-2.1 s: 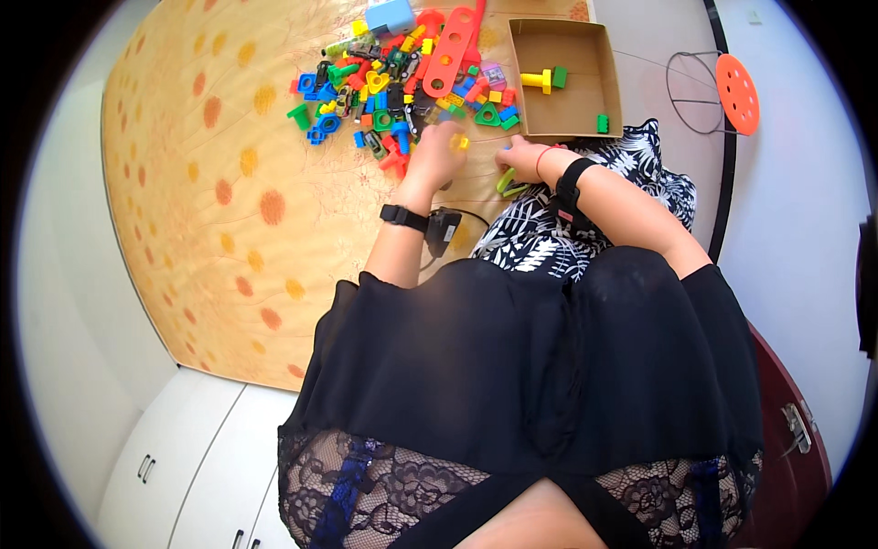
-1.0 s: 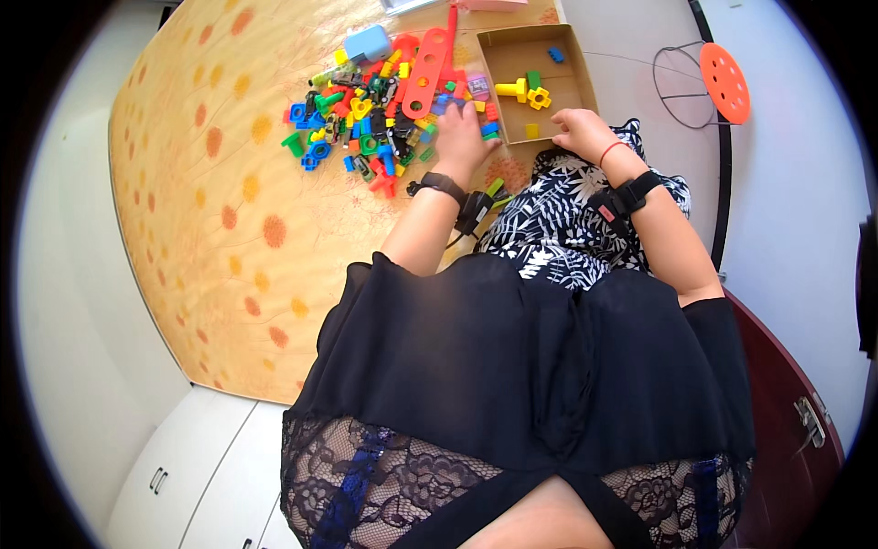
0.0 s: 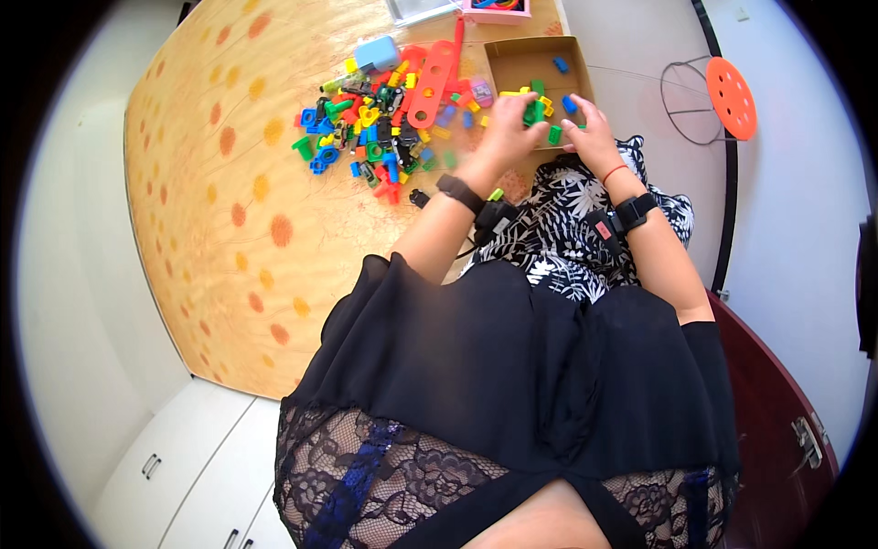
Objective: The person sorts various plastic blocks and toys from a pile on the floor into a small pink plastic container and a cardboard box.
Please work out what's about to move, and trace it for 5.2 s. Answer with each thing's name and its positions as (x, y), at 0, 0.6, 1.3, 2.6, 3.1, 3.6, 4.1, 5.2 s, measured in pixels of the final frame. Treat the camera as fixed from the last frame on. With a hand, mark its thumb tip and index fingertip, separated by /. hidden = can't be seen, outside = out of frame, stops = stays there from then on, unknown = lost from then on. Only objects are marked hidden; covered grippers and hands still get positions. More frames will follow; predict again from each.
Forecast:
small blue brick: (568, 104) (561, 85) stops
small green brick: (554, 135) (562, 102) (562, 102) hidden hidden hidden hidden hidden
red plastic plate with holes: (431, 85) (431, 85) (433, 76) (455, 73) stops
red toy bolt: (387, 189) (387, 189) (387, 189) (387, 189) (410, 165) (439, 126) stops
left hand: (547, 125)/(536, 94) (498, 133)/(499, 123) (474, 95)/(470, 76) (539, 160)/(540, 109) (422, 164)/(395, 150) (401, 162)/(397, 154) (344, 219)/(337, 209) (427, 196)/(397, 167)
right hand: (567, 121)/(572, 103) (568, 139)/(568, 125) (550, 144)/(544, 132) (530, 124)/(518, 116) (571, 104)/(565, 96) (569, 114)/(560, 111) (572, 132)/(557, 130) (586, 129)/(580, 122)

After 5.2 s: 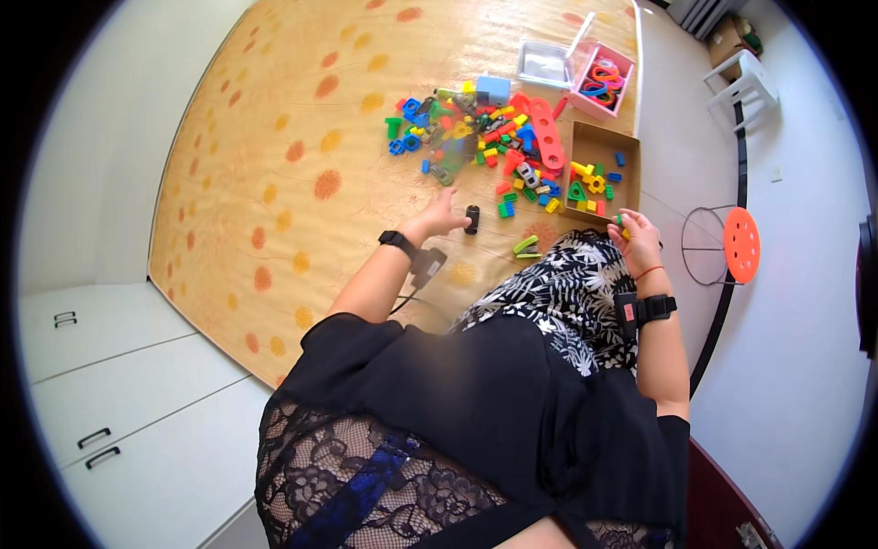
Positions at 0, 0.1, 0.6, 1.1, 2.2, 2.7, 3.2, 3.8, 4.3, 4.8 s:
black toy car: (472, 220) (472, 220) (472, 220) (472, 220) (472, 220) (472, 220) (472, 220) (472, 220) (481, 203) (527, 226)
olive green toy car: hidden hidden (458, 170) (458, 170) (507, 225) stops
green toy bolt: (392, 126) (392, 126) (392, 126) (422, 151) hidden hidden hidden (609, 198) (597, 196) (597, 196)
blue flower-shaped nut: (410, 143) (410, 143) (410, 143) (410, 143) (410, 143) (519, 188) (608, 193) hidden hidden hidden
blue round nut: (397, 147) (397, 147) hidden hidden (472, 203) (496, 182) stops
left hand: (470, 221)/(455, 188) (463, 213)/(446, 176) (443, 159)/(424, 137) (452, 169)/(429, 152) (459, 229)/(458, 204) (523, 197)/(516, 187) (586, 170)/(579, 172) (495, 203)/(490, 194) (490, 219)/(478, 211) (497, 220)/(497, 217)
right hand: (622, 214)/(619, 209) (621, 209)/(618, 205) (599, 201)/(600, 190) (576, 213)/(574, 203) (523, 240)/(513, 227) (589, 217)/(586, 221) (601, 216)/(603, 206) (605, 205)/(613, 197) (580, 228)/(579, 221) (559, 234)/(551, 228)

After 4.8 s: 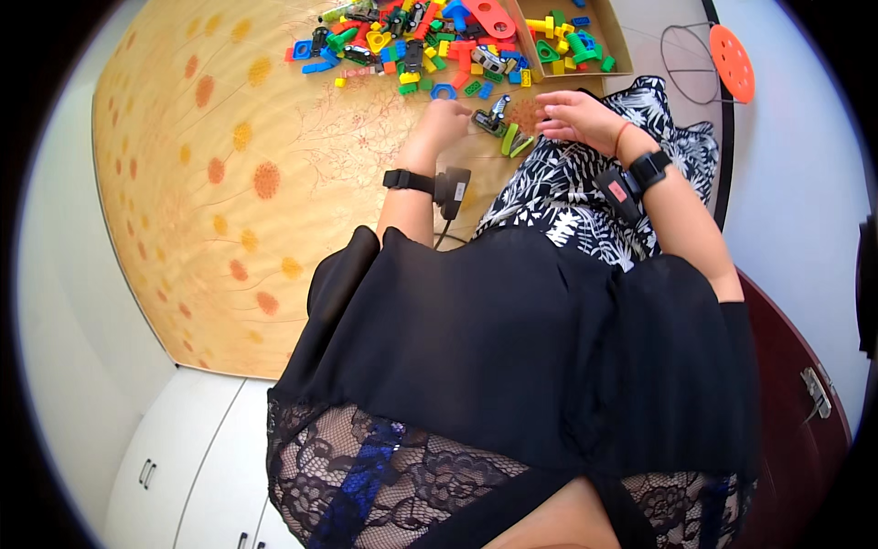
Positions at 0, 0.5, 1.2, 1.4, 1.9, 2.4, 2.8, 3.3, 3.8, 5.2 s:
silver toy car: (488, 59) (470, 87) (446, 125) (466, 144) stops
blue round nut: (443, 93) (443, 93) (443, 93) (443, 93) (443, 93) (506, 85) (604, 69) hidden hidden (551, 50)
small red brick: hidden hidden hidden hidden hidden hidden hidden hidden (572, 11) outside
left hand: (468, 115)/(466, 109) (521, 97)/(514, 76) (459, 133)/(445, 127) (452, 124)/(441, 117) (457, 97)/(439, 77) (479, 99)/(460, 83) (566, 104)/(554, 70) (558, 50)/(546, 36) (556, 30)/(545, 8) (485, 73)/(479, 62)
right hand: (549, 110)/(535, 103) (563, 87)/(552, 91) (582, 86)/(568, 72) (585, 91)/(573, 73) (585, 96)/(568, 80) (573, 94)/(557, 86) (554, 85)/(543, 86) (600, 64)/(603, 45) (586, 77)/(572, 66) (567, 93)/(557, 79)

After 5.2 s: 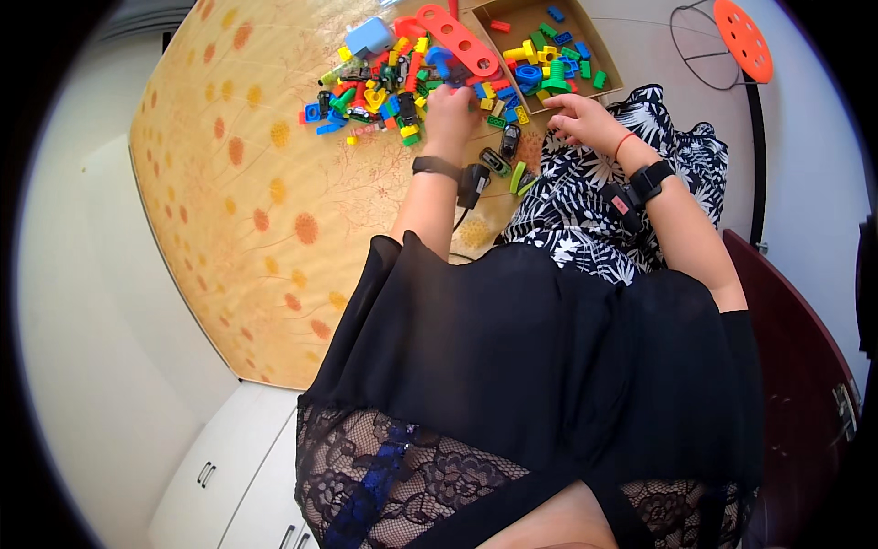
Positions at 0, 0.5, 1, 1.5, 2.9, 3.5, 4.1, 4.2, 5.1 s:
red toy bolt: hidden (565, 101) (567, 39) stops
left hand: (479, 109)/(470, 100) (578, 118)/(575, 85) (521, 53)/(517, 30) (479, 116)/(479, 92) (496, 105)/(493, 102) (460, 142)/(459, 137) (488, 118)/(480, 107) (497, 101)/(489, 91) (496, 101)/(487, 80)
right hand: (554, 116)/(545, 102) (569, 96)/(560, 93) (584, 87)/(589, 59) (591, 104)/(580, 86) (579, 113)/(581, 105) (579, 110)/(581, 106) (586, 112)/(579, 100) stops

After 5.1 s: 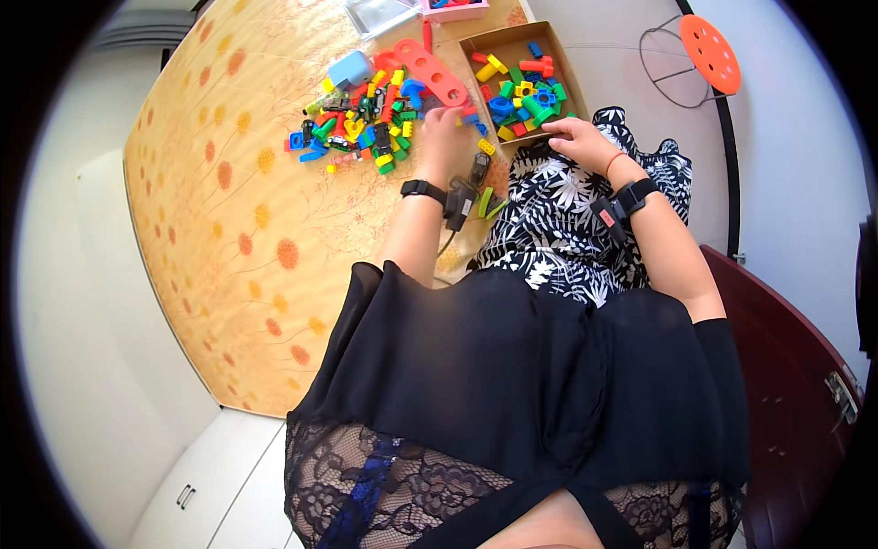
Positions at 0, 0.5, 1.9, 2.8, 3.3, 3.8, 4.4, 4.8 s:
left hand: (469, 131)/(461, 110) (478, 140)/(470, 118) (465, 112)/(467, 101) (492, 102)/(490, 97) (461, 153)/(455, 140) (451, 119)/(452, 112) (445, 98)/(440, 81) (429, 111)/(425, 109)
right hand: (553, 143)/(546, 128) (554, 141)/(547, 127) (558, 113)/(560, 99) (557, 119)/(557, 120) (560, 128)/(554, 120) (558, 134)/(551, 128) stops

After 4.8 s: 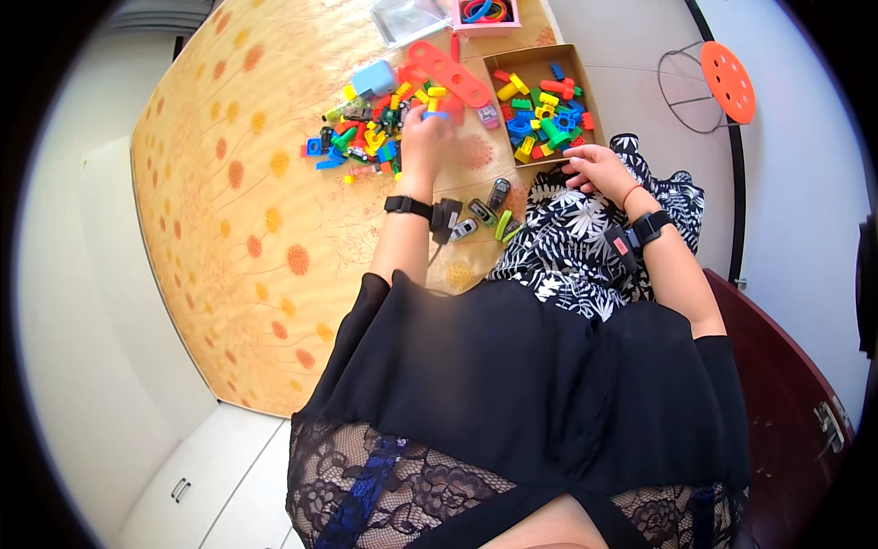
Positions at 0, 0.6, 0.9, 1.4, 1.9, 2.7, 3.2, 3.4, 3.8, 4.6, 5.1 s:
blue toy bolt: (435, 117) (465, 202) (464, 208) (464, 208) (464, 208) (464, 208) (464, 208) (464, 208) (464, 208) (464, 208) hidden
bunch of small green, blue and yellow bricks: hidden hidden hidden hidden hidden (473, 138) (569, 168) (566, 168) (565, 167) (564, 164) (574, 164)
left hand: (446, 130)/(442, 128) (456, 195)/(459, 181) (451, 165)/(445, 146) (458, 167)/(461, 153) (465, 148)/(454, 134) (486, 147)/(478, 135) (568, 178)/(573, 157) (561, 178)/(569, 167) (558, 178)/(566, 170) (562, 161)/(561, 148) (526, 121)/(521, 113)

